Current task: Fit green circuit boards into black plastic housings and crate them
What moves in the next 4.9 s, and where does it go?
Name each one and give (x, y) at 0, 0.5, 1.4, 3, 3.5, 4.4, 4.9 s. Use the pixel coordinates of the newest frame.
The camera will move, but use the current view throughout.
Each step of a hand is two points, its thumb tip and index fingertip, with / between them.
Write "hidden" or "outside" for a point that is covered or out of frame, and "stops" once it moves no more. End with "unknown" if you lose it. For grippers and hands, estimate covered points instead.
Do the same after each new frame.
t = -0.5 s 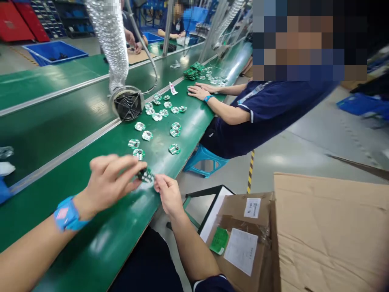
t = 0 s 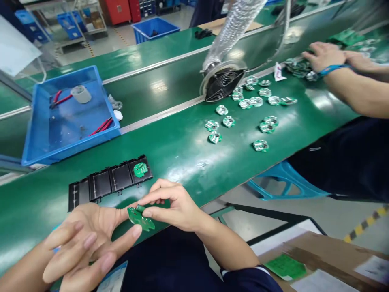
round green circuit board: (140, 217) (126, 224) (127, 181) (131, 180) (124, 179) hidden hidden
left hand: (123, 212)/(135, 231) (112, 214)/(121, 225) (111, 188)/(100, 180) (119, 194)/(123, 181) unknown
right hand: (143, 213)/(137, 203) (117, 223)/(119, 219) (123, 171)/(124, 174) (122, 193)/(128, 177) (120, 194)/(125, 178) (280, 143)/(271, 142) (271, 148)/(266, 150)

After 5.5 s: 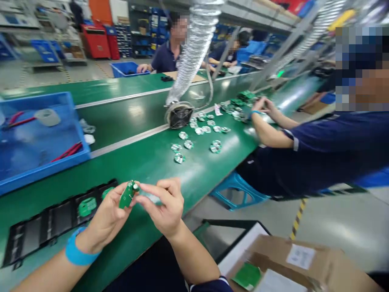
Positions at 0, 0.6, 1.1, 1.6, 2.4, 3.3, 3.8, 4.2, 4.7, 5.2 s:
round green circuit board: (128, 195) (63, 233) (76, 220) (81, 221) (81, 219) (93, 209) stops
red utility knife: (65, 153) (65, 153) (65, 153) (65, 153) (65, 153) (104, 149) (164, 184) stops
left hand: (125, 212)/(136, 185) outside/(59, 219) outside outside (57, 240)/(59, 219) (26, 242)/(7, 232) unknown
right hand: (140, 193)/(140, 185) (53, 223)/(54, 221) (66, 210)/(67, 212) (66, 209)/(68, 211) (58, 240)/(68, 218) (95, 159)/(102, 148) (172, 178)/(175, 177) (156, 192)/(153, 190) (122, 235)/(125, 233) (148, 222)/(142, 223)

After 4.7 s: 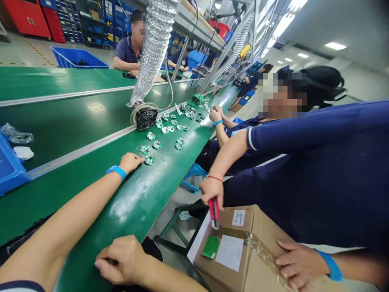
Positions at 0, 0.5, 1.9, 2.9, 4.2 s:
round green circuit board: (149, 161) (150, 159) outside outside outside
left hand: (145, 159)/(141, 163) (150, 155)/(145, 160) outside outside outside
right hand: (92, 268)/(97, 263) (124, 242)/(117, 244) outside outside outside

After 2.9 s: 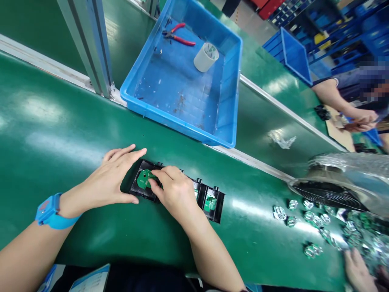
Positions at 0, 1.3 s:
left hand: (139, 199)/(145, 153) (140, 192)/(147, 181)
right hand: (155, 177)/(153, 174) (144, 199)/(153, 183)

